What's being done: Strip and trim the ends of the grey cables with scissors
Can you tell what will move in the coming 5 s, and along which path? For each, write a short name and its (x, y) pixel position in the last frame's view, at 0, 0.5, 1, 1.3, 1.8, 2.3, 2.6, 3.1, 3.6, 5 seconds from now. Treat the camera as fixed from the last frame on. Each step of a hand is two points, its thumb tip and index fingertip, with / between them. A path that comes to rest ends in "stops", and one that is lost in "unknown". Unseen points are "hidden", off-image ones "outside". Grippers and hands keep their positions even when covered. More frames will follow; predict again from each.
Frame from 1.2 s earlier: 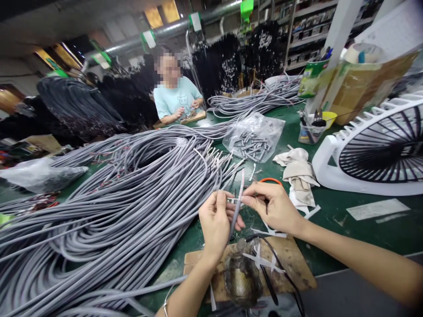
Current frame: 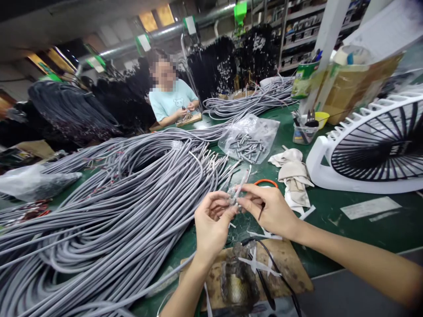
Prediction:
grey cable: (233, 201) (235, 199) (237, 210) (232, 210) (229, 206) (218, 194) (239, 205) (238, 218) (222, 216) (226, 217)
thin dark pick tool: (260, 212) (275, 199) (293, 183) hidden hidden hidden hidden hidden hidden (269, 210)
left hand: (238, 205)/(229, 199) (233, 202)/(237, 200) (253, 209)/(250, 217) (256, 217)/(249, 214) (229, 199)/(232, 193) (220, 196)/(227, 192) (241, 205)/(250, 212) (239, 218)/(251, 213) (229, 211)/(234, 196) (232, 212)/(237, 195)
right hand: (238, 202)/(233, 193) (265, 162)/(260, 165) (259, 170)/(257, 173) (237, 206)/(239, 202) (237, 206)/(244, 219) (250, 185)/(254, 192) (244, 193)/(248, 199) (244, 196)/(255, 210) (239, 194)/(245, 199) (248, 204)/(257, 221)

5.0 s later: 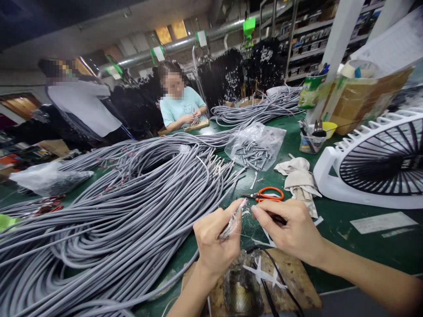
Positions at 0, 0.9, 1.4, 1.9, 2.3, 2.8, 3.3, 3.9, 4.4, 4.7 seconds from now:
grey cable: (232, 222) (241, 224) (242, 226) (231, 207) (226, 201) (236, 205) (236, 204) (247, 215) (232, 205) (230, 199)
thin dark pick tool: (276, 217) (270, 204) (267, 197) (273, 205) (271, 194) (255, 211) (263, 204) (259, 217) (256, 228) (254, 234)
left hand: (238, 218)/(244, 201) (251, 221)/(257, 214) (249, 222)/(256, 218) (232, 204)/(239, 212) (229, 201)/(240, 201) (233, 199)/(241, 193) (237, 203)/(240, 221) (242, 220)/(255, 220) (236, 205)/(229, 195) (234, 204)/(235, 191)
right hand: (254, 210)/(263, 228) (280, 173)/(275, 185) (250, 208)/(259, 218) (255, 205)/(258, 212) (254, 194)/(258, 201) (243, 210)/(242, 207) (243, 212)/(244, 194) (256, 201)/(257, 211) (261, 207)/(268, 210) (273, 199)/(267, 201)

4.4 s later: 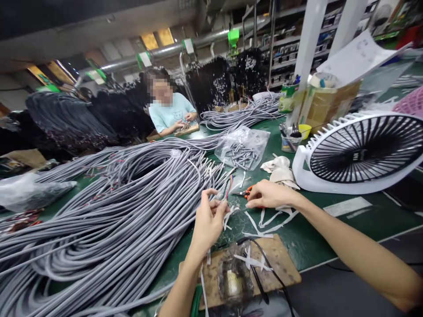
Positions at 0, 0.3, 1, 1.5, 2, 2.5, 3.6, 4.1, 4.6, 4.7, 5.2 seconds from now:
orange-handled scissors: (249, 193) (248, 195) (248, 212) (249, 202) (249, 195) (246, 191) (249, 205) (247, 198) (252, 197) stops
grey cable: (222, 202) (220, 195) (216, 216) (221, 216) (226, 203) (220, 206) (217, 205) outside outside outside hidden
left hand: (226, 200)/(219, 193) (223, 200)/(224, 188) (221, 213)/(224, 223) (222, 210)/(228, 209) (232, 202)/(232, 212) (226, 203)/(224, 203) (226, 200)/(218, 195) (199, 303)/outside outside (157, 315)/(163, 305) (87, 257)/(87, 251)
right hand: (248, 202)/(255, 205) (259, 195)/(254, 197) (239, 213)/(247, 210) (238, 204)/(255, 205) (232, 199)/(243, 199) (231, 196)/(241, 194) (242, 198)/(252, 206) (244, 203)/(247, 203) (245, 216)/(249, 216) (245, 211)/(251, 213) (249, 188)/(252, 192)

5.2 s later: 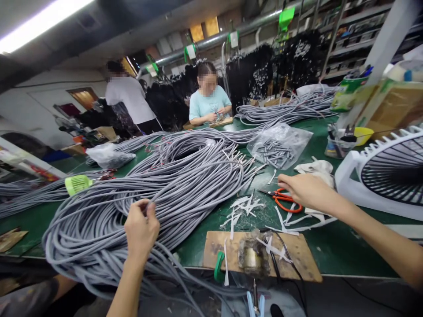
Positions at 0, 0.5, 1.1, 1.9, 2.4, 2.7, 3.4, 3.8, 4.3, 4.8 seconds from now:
grey cable: (145, 214) (279, 182) (270, 189) (258, 190) (261, 193) (256, 190) (257, 194) (252, 186) (257, 190) (260, 194)
thin dark pick tool: hidden (318, 170) (297, 178) (276, 185) (285, 192) (283, 187) (286, 190) (291, 191) (288, 190) (287, 197)
left hand: (153, 204)/(152, 201) (279, 186)/(283, 179) (275, 191)/(279, 188) (268, 187)/(271, 183) (273, 190)/(275, 189) (266, 187)/(267, 185) (270, 189)/(270, 189) (264, 181)/(264, 181) (268, 187)/(267, 186) (269, 190)/(270, 190)
right hand: (281, 184)/(282, 188) (294, 168)/(286, 169) (277, 179)/(277, 184) (281, 186)/(276, 192) (279, 190)/(275, 194) (284, 186)/(281, 191) (278, 187)/(278, 200) (281, 185)/(280, 194) (277, 183)/(279, 197) (277, 189)/(274, 193)

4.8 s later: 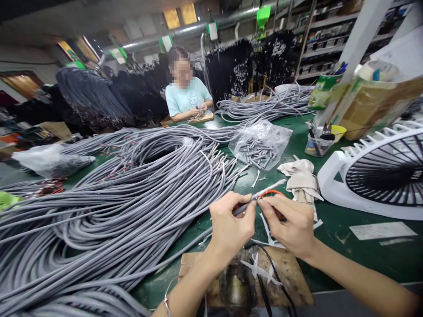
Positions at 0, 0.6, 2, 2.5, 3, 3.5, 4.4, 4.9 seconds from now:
grey cable: (242, 208) (235, 198) (243, 207) (236, 196) (243, 201) (239, 206) (235, 203) (240, 206)
thin dark pick tool: (274, 210) (272, 202) (268, 213) (266, 202) (271, 200) (271, 201) (272, 202) (274, 205)
left hand: (253, 203)/(254, 203) (245, 191)/(248, 197) (247, 199)/(250, 197) (245, 190)/(249, 200) (254, 200)/(254, 195) (250, 201)/(251, 198) (248, 196)/(250, 197) (251, 203)/(251, 202)
right hand: (262, 202)/(259, 206) (262, 192)/(263, 202) (254, 214)/(253, 222) (258, 195)/(261, 208) (258, 193)/(259, 210) (257, 193)/(260, 208) (260, 192)/(259, 203) (261, 196)/(260, 208)

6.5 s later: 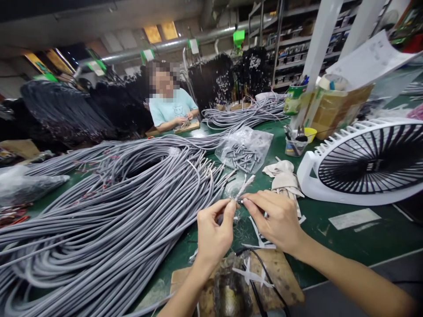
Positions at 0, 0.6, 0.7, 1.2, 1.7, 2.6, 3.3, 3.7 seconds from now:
grey cable: (230, 203) (228, 211) (229, 209) (229, 209) (216, 195) (218, 195) (232, 204) (220, 197)
thin dark pick tool: (243, 202) (257, 206) (258, 207) (257, 219) (255, 229) (256, 240) (259, 216) (267, 204)
left hand: (236, 204)/(242, 207) (239, 204)/(243, 211) (237, 203)/(243, 211) (239, 204)/(242, 206) (216, 187)/(220, 188) (227, 193)/(231, 200) (241, 204)/(242, 204) (228, 194)/(229, 195)
right hand: (246, 201)/(242, 202) (245, 201)/(250, 217) (246, 204)/(249, 218) (246, 212)/(243, 215) (237, 227)/(233, 231) (236, 238)/(234, 236) (247, 209)/(243, 214) (247, 200)/(248, 208)

